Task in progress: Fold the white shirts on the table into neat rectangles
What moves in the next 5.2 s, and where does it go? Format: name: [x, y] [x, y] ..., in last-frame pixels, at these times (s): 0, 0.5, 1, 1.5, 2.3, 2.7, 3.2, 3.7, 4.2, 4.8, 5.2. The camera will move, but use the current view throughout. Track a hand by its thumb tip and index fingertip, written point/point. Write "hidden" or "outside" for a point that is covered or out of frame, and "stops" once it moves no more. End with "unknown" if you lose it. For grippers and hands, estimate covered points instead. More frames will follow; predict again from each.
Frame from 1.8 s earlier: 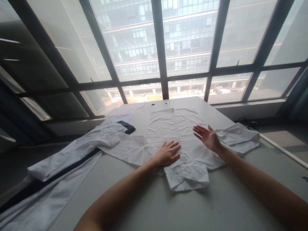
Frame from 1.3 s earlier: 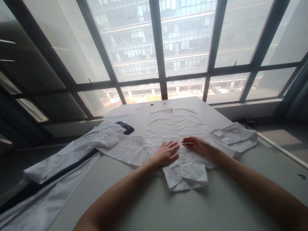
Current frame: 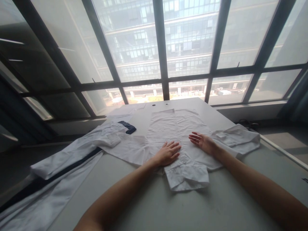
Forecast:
left hand: [179, 154]/[182, 147] [183, 155]/[188, 151] [168, 141]/[170, 141] [163, 138]/[167, 139] [159, 137]/[160, 136] [170, 139]/[173, 139] [158, 137]/[157, 136] [150, 134]/[150, 133] stops
right hand: [197, 135]/[194, 132] [193, 133]/[189, 133] [202, 131]/[197, 129] [200, 130]/[193, 131] [208, 129]/[204, 127] [195, 133]/[187, 133] [218, 130]/[208, 127] [219, 129]/[208, 127] [217, 130]/[206, 127] stops

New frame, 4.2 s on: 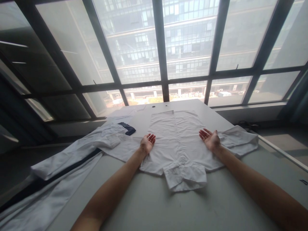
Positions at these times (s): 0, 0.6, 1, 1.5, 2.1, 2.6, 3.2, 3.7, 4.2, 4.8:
left hand: [149, 136]/[149, 134] [149, 136]/[150, 134] [149, 136]/[151, 133] [150, 136]/[151, 134] [172, 144]/[174, 143] [178, 151]/[181, 154] [177, 151]/[180, 154] [151, 137]/[152, 135] [176, 155]/[180, 150] [175, 153]/[177, 145]
right hand: [216, 131]/[205, 128] [215, 131]/[206, 129] [214, 131]/[206, 129] [214, 131]/[205, 129] [192, 133]/[186, 135] [188, 139]/[186, 139] [200, 134]/[199, 132] [199, 135]/[198, 132] [196, 136]/[195, 134] [185, 146]/[183, 139]

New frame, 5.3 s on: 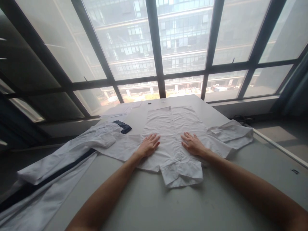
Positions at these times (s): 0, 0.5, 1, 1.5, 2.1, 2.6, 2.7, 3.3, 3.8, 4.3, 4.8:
left hand: [160, 143]/[161, 137] [161, 145]/[162, 137] [161, 145]/[161, 137] [165, 146]/[166, 138] [175, 156]/[177, 144] stops

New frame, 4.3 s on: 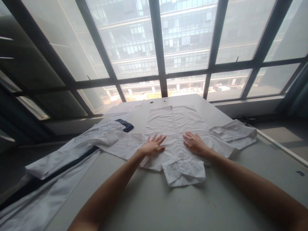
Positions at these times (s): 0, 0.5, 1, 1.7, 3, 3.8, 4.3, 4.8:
white collared shirt: [177, 137] [177, 137] [177, 137] [177, 137] hidden [177, 146] stops
left hand: [165, 147]/[166, 136] [175, 151]/[177, 142] [167, 142]/[167, 137] [169, 144]/[166, 136] unknown

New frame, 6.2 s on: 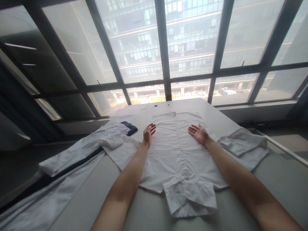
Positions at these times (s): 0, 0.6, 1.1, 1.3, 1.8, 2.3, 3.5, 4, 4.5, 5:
white collared shirt: [181, 150] [182, 150] [181, 149] [182, 150] [182, 150] [181, 150] [181, 154] [182, 160] stops
left hand: [152, 127]/[154, 125] [166, 136]/[166, 133] [170, 137]/[170, 131] [170, 137]/[169, 131] [163, 135]/[160, 128] [163, 134]/[160, 129] [163, 137]/[159, 133] [172, 124]/[175, 124] [146, 123]/[147, 121] [165, 119]/[170, 119]
right hand: [199, 124]/[192, 124] [203, 125]/[198, 123] [203, 124]/[198, 123] [203, 124]/[198, 123] [211, 124]/[207, 121] [189, 129]/[184, 128] [190, 135]/[188, 133] [181, 121]/[178, 122] [208, 118]/[205, 117] [184, 116]/[178, 116]

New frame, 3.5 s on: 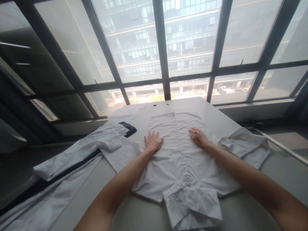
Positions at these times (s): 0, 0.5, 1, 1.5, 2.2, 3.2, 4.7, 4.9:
left hand: [163, 138]/[159, 133] [172, 124]/[174, 124] [145, 124]/[146, 122] [164, 119]/[169, 119] [174, 124]/[174, 121] [159, 112]/[160, 112] [163, 123]/[162, 119] [167, 135]/[167, 130]
right hand: [190, 135]/[188, 133] [180, 122]/[178, 122] [208, 117]/[205, 116] [184, 115]/[178, 116] [183, 110]/[176, 113] [214, 110]/[205, 109] [193, 119]/[192, 116] [188, 123]/[187, 121]

